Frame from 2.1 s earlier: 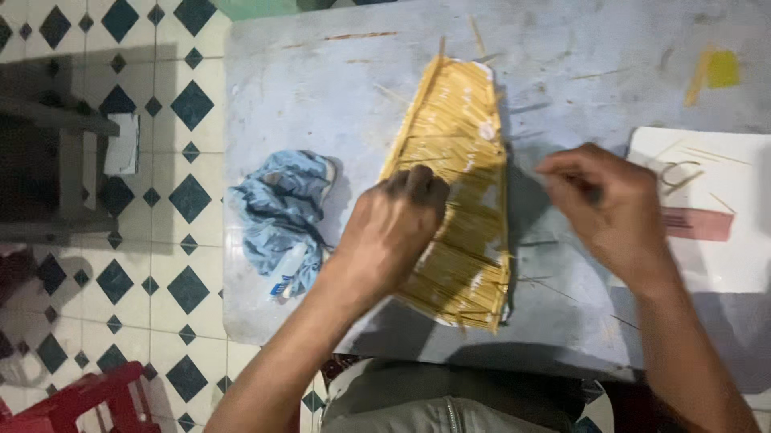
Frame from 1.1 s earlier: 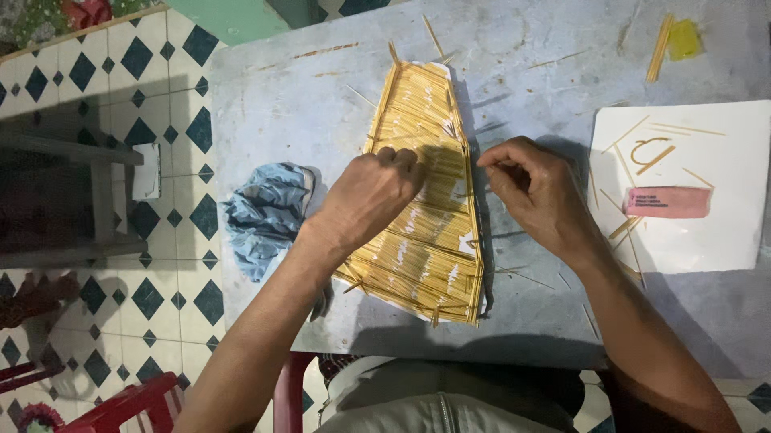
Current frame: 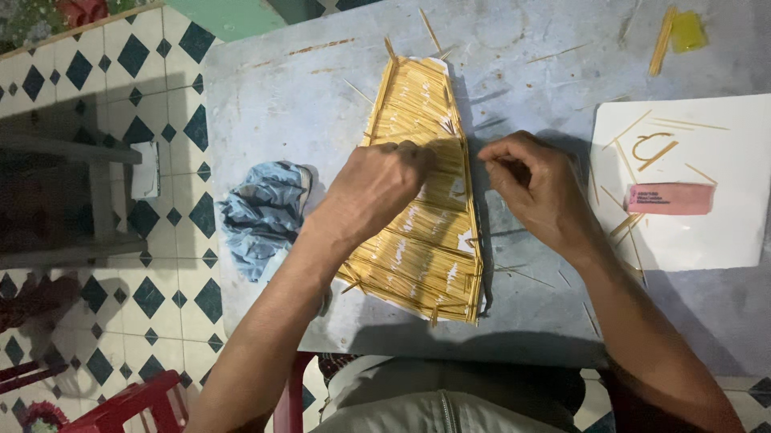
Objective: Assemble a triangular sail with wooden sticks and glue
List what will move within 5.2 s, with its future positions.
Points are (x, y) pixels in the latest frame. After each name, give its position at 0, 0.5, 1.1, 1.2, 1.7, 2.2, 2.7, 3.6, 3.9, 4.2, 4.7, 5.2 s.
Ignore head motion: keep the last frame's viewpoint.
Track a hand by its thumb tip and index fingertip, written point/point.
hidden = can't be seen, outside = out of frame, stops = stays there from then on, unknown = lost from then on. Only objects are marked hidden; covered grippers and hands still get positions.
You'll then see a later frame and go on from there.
crumpled blue cloth: (261, 216) (261, 216) (261, 216) (261, 216) (261, 216) (261, 216) (261, 220) (251, 229) (255, 220) (257, 203) (263, 208) (263, 208)
left hand: (408, 166)/(410, 173) (409, 162)/(411, 172) (413, 166)/(417, 173) (416, 164)/(420, 176) (294, 197)/(259, 212) (237, 272)/(188, 236) (254, 243)/(243, 248) (256, 232)/(253, 245) (262, 240)/(259, 229) (257, 234)/(257, 243) (245, 241)/(244, 221) (200, 230)/(231, 209)
right hand: (492, 163)/(482, 156) (492, 165)/(482, 158) (493, 165)/(484, 158) (496, 162)/(485, 153) (520, 151)/(507, 142) (292, 348)/(266, 329) (293, 302)/(289, 306) (287, 300)/(287, 311) (277, 315)/(280, 318) (253, 311)/(257, 299) (267, 333)/(285, 336) (256, 365)/(262, 347)

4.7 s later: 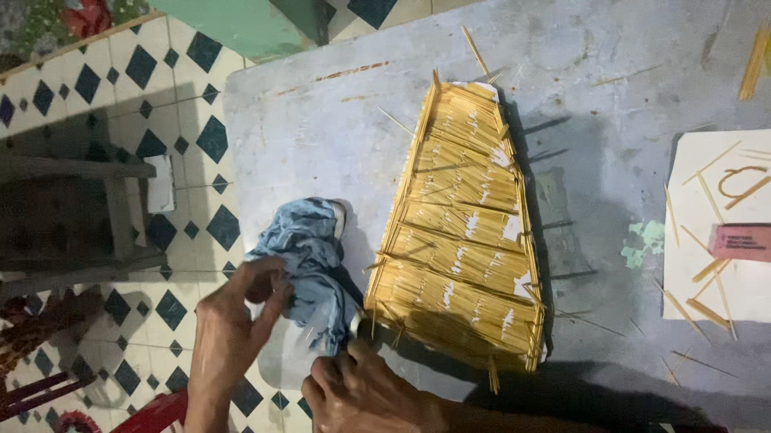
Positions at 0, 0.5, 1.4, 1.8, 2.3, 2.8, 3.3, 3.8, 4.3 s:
left hand: (283, 290)/(280, 268) (240, 291)/(271, 265) (404, 220)/(417, 220) (412, 218)/(417, 228) (428, 204)/(422, 222) (445, 213)/(434, 220) (430, 211)/(431, 228) (421, 213)/(426, 224) (437, 218)/(435, 240)
right hand: (313, 391)/(331, 391) outside/(311, 412) (678, 205)/(682, 213) (653, 196)/(656, 207) (641, 194)/(638, 206) (631, 190)/(630, 205) (631, 189)/(632, 202) (636, 189)/(637, 204) (637, 188)/(635, 203)

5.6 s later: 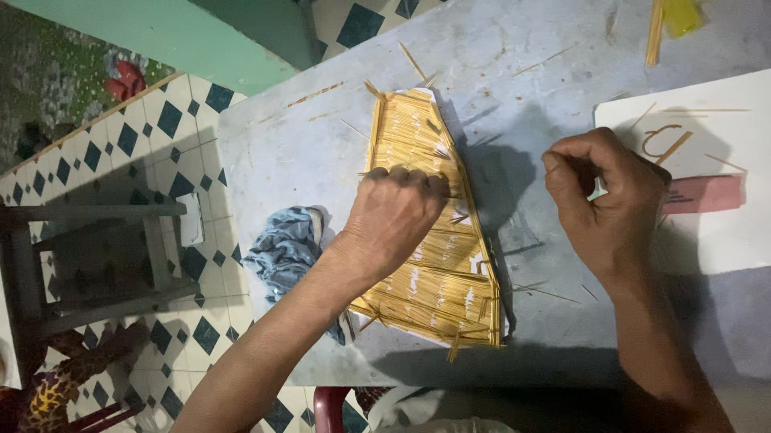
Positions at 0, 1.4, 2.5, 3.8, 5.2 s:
right hand: (554, 155)/(556, 168) (555, 155)/(560, 167) (555, 154)/(559, 169) (534, 165)/(525, 167) (480, 202)/(479, 197)

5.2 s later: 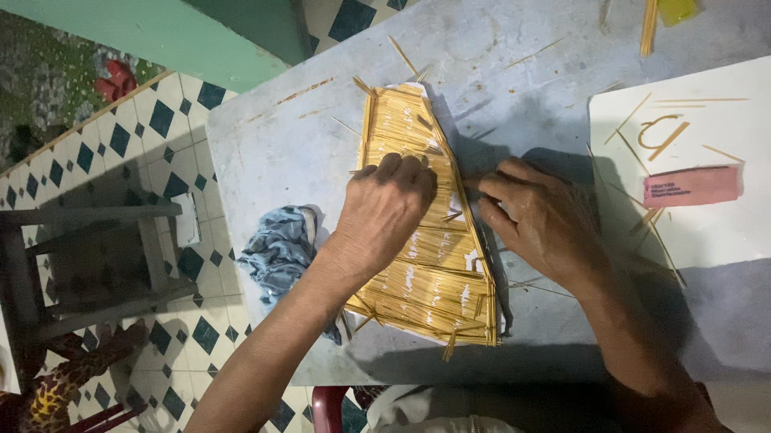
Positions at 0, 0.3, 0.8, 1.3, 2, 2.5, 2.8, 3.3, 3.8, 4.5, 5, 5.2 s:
left hand: (420, 184)/(419, 189) (418, 178)/(418, 186) (374, 168)/(389, 173) (403, 183)/(409, 185) (399, 185)/(403, 191) (269, 231)/(264, 236) (252, 292)/(255, 289) (226, 288)/(227, 289) (319, 213)/(319, 205) (369, 194)/(365, 193) (364, 192)/(360, 195) (363, 194)/(358, 195)
right hand: (475, 197)/(474, 193) (480, 198)/(474, 191) (478, 195)/(476, 190) (481, 192)/(469, 182) (480, 195)/(476, 191) (480, 200)/(466, 188) (508, 187)/(511, 186) (490, 235)/(482, 246) (372, 206)/(369, 189) (368, 217)/(353, 196) (384, 205)/(372, 190) (378, 209)/(367, 194)

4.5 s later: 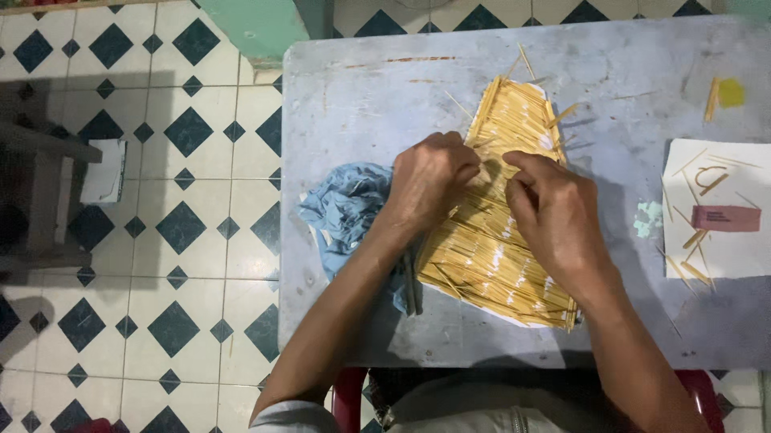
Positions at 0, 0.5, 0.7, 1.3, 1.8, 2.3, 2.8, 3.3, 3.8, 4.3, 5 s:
left hand: (478, 172)/(473, 170) (468, 170)/(463, 172) (471, 170)/(466, 170) (466, 176)/(466, 165) (468, 180)/(463, 170) (467, 178)/(462, 172) (467, 180)/(469, 161) (474, 170)/(482, 161) (481, 163)/(485, 151) (460, 145)/(461, 141) (456, 157)/(456, 149)
right hand: (513, 184)/(503, 161) (506, 182)/(496, 166) (505, 182)/(496, 167) (514, 187)/(503, 171) (501, 175)/(498, 172) (503, 171)/(501, 171) (524, 180)/(511, 160) (654, 178)/(646, 165) (636, 177)/(625, 157) (659, 206)/(636, 203) (507, 177)/(505, 168)

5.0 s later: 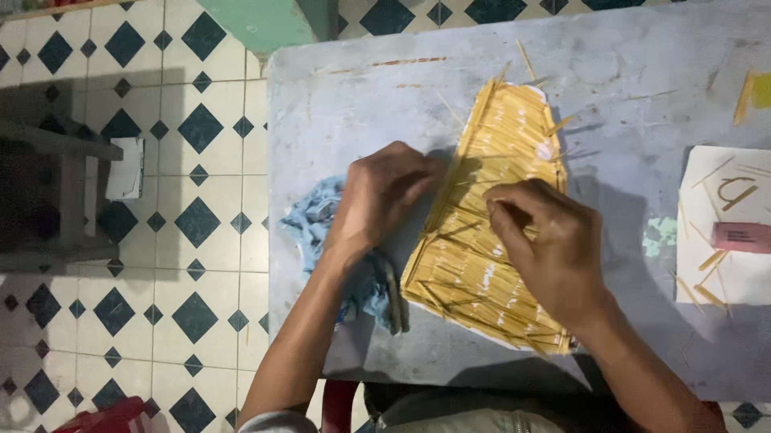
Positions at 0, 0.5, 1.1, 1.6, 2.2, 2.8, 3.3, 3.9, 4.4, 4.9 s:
thin wooden stick: hidden (484, 199) (510, 199) (493, 201) (477, 203) (467, 209) (462, 197) (459, 188) (458, 187) (448, 189)
left hand: (436, 180)/(437, 171) (440, 215)/(452, 194) (486, 215)/(483, 211) (454, 177)/(457, 160) (445, 227)/(445, 216) (461, 218)/(459, 213) (419, 186)/(440, 180) (432, 189)/(445, 174) (456, 194)/(463, 187) (457, 194)/(455, 187)
right hand: (489, 205)/(487, 195) (480, 206)/(471, 197) (525, 193)/(531, 197) (555, 189)/(551, 207) (524, 186)/(522, 189) (483, 213)/(484, 208) (494, 193)/(494, 206) (474, 188)/(478, 197) (469, 187)/(468, 193) (465, 185)/(463, 187)

